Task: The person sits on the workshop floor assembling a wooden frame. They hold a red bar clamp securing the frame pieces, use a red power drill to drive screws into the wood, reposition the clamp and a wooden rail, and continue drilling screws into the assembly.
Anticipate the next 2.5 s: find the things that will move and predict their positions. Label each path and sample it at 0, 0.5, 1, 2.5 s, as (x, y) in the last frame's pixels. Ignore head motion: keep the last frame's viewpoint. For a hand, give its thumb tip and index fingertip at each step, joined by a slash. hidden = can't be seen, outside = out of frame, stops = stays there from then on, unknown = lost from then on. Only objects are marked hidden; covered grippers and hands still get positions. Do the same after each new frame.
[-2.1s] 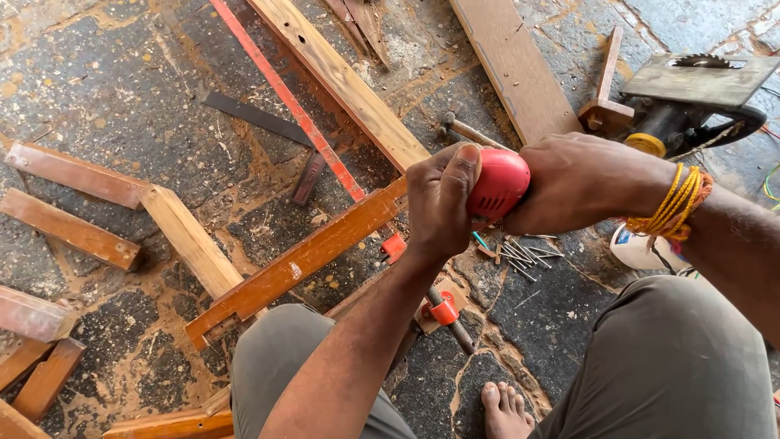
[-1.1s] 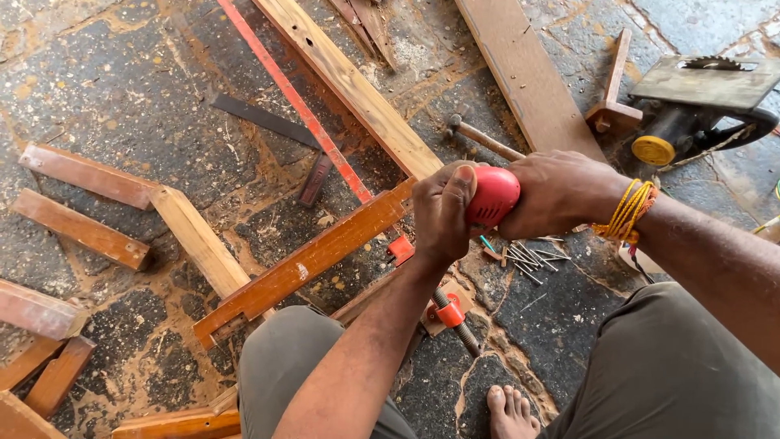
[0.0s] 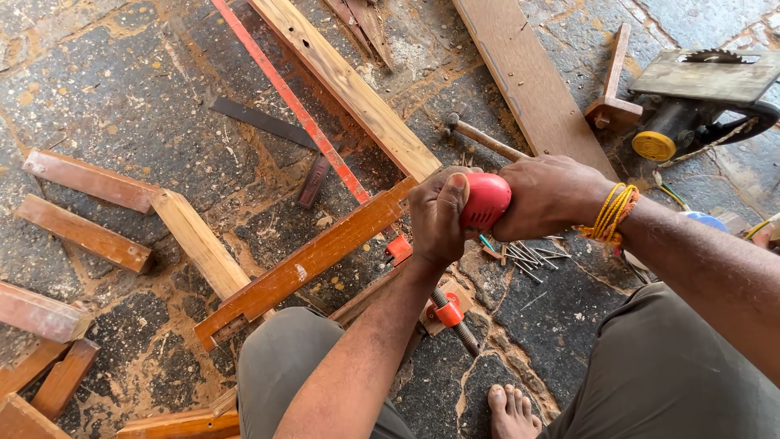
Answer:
red power drill: (483, 202) (479, 200) (477, 197) (702, 349)
left hand: (456, 174)/(480, 177) (452, 172)/(476, 181) (448, 175)/(472, 185) (448, 213)/(439, 224)
right hand: (497, 238)/(500, 212) (494, 237)/(503, 214) (488, 236)/(493, 212) (761, 412)/(760, 365)

